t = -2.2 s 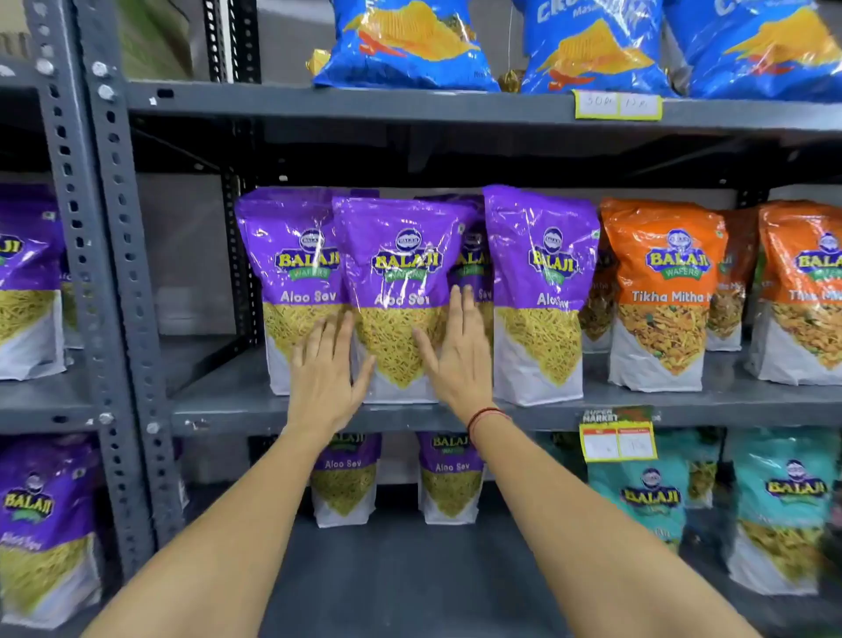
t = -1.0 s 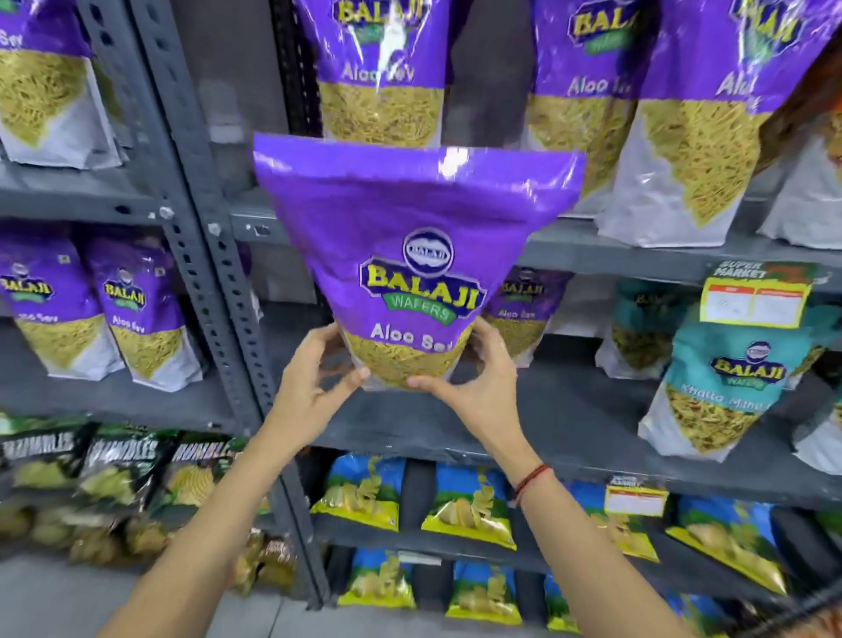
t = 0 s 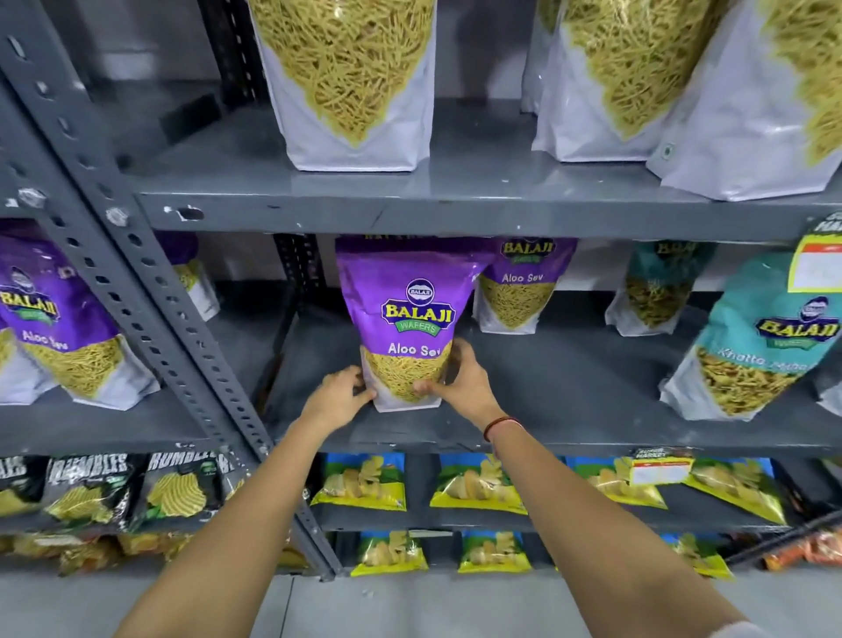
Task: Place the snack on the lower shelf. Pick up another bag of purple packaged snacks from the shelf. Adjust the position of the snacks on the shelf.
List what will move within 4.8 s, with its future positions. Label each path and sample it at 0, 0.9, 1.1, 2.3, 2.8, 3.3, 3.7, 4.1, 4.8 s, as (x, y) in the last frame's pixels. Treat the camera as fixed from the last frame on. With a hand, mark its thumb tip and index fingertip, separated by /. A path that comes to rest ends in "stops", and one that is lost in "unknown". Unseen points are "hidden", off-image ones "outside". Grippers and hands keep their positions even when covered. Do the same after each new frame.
purple Aloo Sev snack bag: (410, 329) (427, 330) stops
purple Aloo Sev snack bag: (763, 85) (763, 85) outside (551, 329) (539, 333) (553, 341) stops
purple Aloo Sev snack bag: (625, 72) (625, 72) (625, 72) (625, 72) (625, 72) (625, 72) (625, 72) outside outside
left hand: (374, 394)/(363, 388) (798, 85)/(750, 15) (794, 93)/(731, 25) (535, 431)/(507, 370) (514, 400)/(488, 358) (585, 340)/(566, 302) (689, 67)/outside (598, 171)/(547, 110) (590, 177)/(545, 103)
right hand: (413, 385)/(447, 344) outside outside (565, 434)/(604, 372) (546, 406)/(571, 364) (625, 336)/(641, 305) (752, 34)/outside (635, 122)/(662, 87) (661, 160)/(674, 110)

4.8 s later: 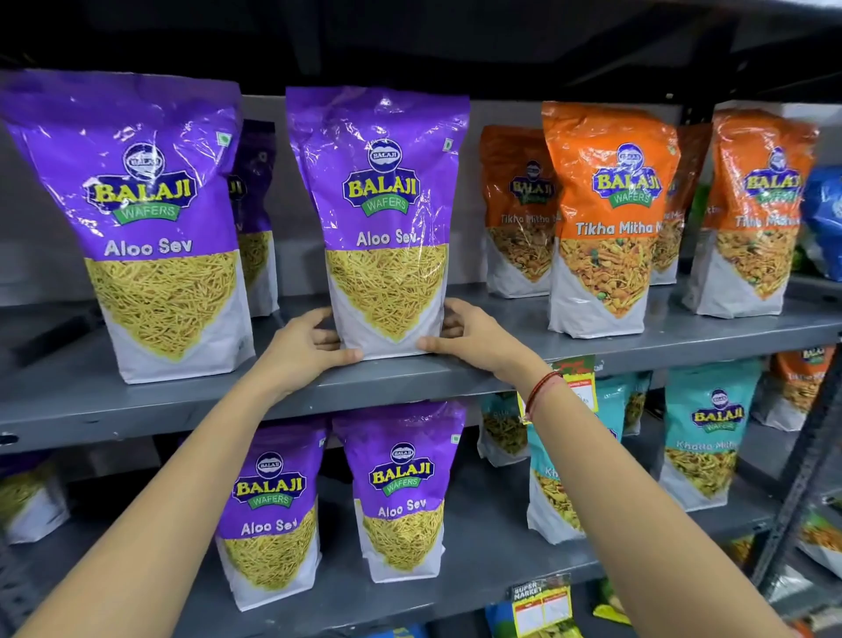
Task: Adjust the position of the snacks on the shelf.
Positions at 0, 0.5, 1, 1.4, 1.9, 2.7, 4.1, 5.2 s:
purple Aloo Sev snack bag: (267, 509) (267, 509) (267, 509) (267, 509) (267, 509) (267, 509) (268, 504) (230, 516)
purple Aloo Sev snack bag: (382, 224) (392, 224) (405, 223) (404, 224) (404, 223) (407, 261) stops
purple Aloo Sev snack bag: (149, 230) (149, 230) (149, 230) (149, 230) (149, 230) (165, 229) (173, 297) (173, 297)
left hand: (366, 362)/(339, 311) (367, 355)/(354, 304) (364, 352)/(358, 305) (368, 353)/(366, 325) (366, 355)/(352, 323) (158, 371)/(140, 317) (227, 601)/(224, 567) (212, 631)/(199, 591)
right hand: (413, 345)/(426, 308) (420, 350)/(431, 326) (434, 351)/(442, 326) (431, 353)/(441, 326) (429, 346)/(447, 316) (193, 359)/(241, 316) (276, 615)/(300, 559) outside/(292, 575)

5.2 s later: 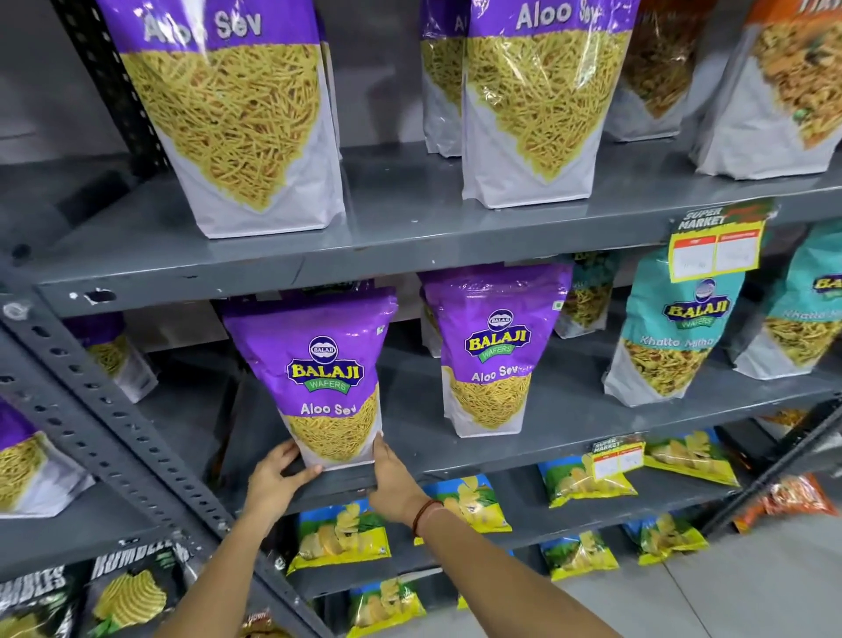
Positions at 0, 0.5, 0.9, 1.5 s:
left hand: (321, 474)/(299, 443) (331, 466)/(309, 439) (327, 464)/(299, 442) (471, 433)/(450, 411)
right hand: (372, 489)/(383, 431) (380, 489)/(382, 434) (402, 473)/(408, 436) (494, 428)/(517, 385)

